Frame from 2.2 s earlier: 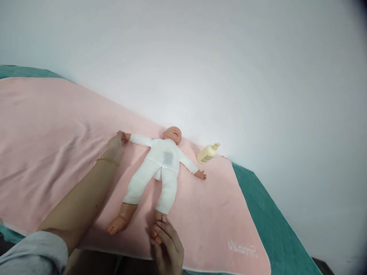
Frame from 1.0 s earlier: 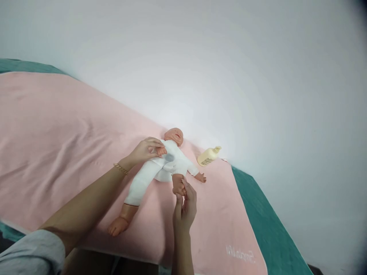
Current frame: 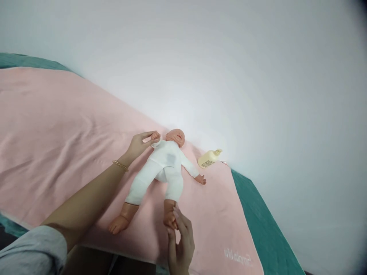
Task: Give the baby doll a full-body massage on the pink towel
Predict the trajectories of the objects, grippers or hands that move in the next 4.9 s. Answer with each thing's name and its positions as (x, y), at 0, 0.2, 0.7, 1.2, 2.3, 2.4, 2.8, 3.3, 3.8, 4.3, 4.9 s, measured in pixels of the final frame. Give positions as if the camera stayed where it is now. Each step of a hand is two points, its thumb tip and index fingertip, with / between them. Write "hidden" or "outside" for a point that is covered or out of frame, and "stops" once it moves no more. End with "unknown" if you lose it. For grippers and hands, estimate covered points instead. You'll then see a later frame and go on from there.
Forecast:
left hand: (158, 139)/(158, 134) (147, 131)/(147, 130) unknown
right hand: (172, 227)/(173, 213) (169, 241)/(168, 227) (155, 243)/(157, 233) (163, 241)/(163, 229) (173, 193)/(175, 184) (173, 194)/(175, 185) (174, 211)/(178, 200) (155, 236)/(155, 223) (147, 235)/(147, 227) (168, 231)/(168, 214) (180, 197)/(181, 185)

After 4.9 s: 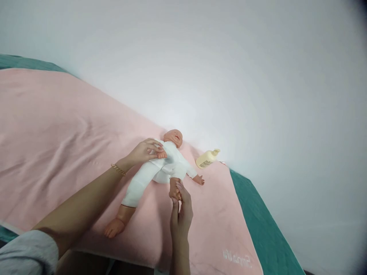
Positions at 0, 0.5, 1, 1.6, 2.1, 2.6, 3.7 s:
left hand: (162, 155)/(162, 154) (161, 155)/(162, 152) (145, 132)/(145, 129) (128, 135)/(128, 134) (129, 135)/(128, 134) (149, 135)/(147, 131) (162, 153)/(163, 147)
right hand: (177, 198)/(178, 185) (175, 201)/(176, 188) (166, 228)/(165, 213) (153, 242)/(152, 229) (156, 243)/(155, 229) (185, 214)/(184, 199) (185, 203)/(188, 188)

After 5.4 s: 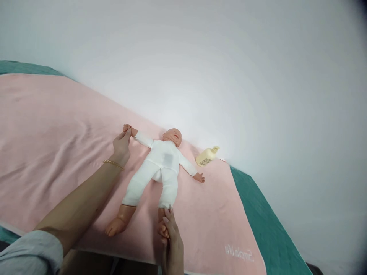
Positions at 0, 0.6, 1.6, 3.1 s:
left hand: (131, 129)/(132, 129) (160, 152)/(161, 147) (160, 151)/(161, 146) (126, 133)/(112, 128)
right hand: (168, 228)/(168, 213) (181, 203)/(179, 189) (175, 205)/(173, 191) (153, 241)/(152, 229)

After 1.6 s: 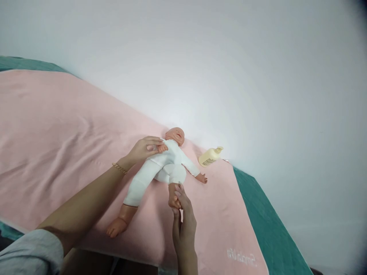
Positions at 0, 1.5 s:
left hand: (162, 150)/(164, 145) (128, 131)/(114, 126)
right hand: (177, 207)/(175, 193) (153, 243)/(152, 231)

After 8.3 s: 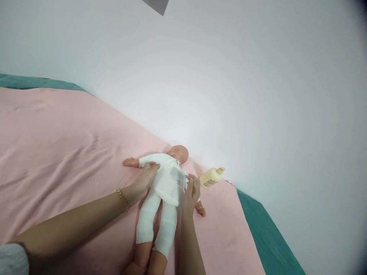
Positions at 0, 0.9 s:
right hand: (192, 178)/(186, 175) (178, 195)/(169, 200)

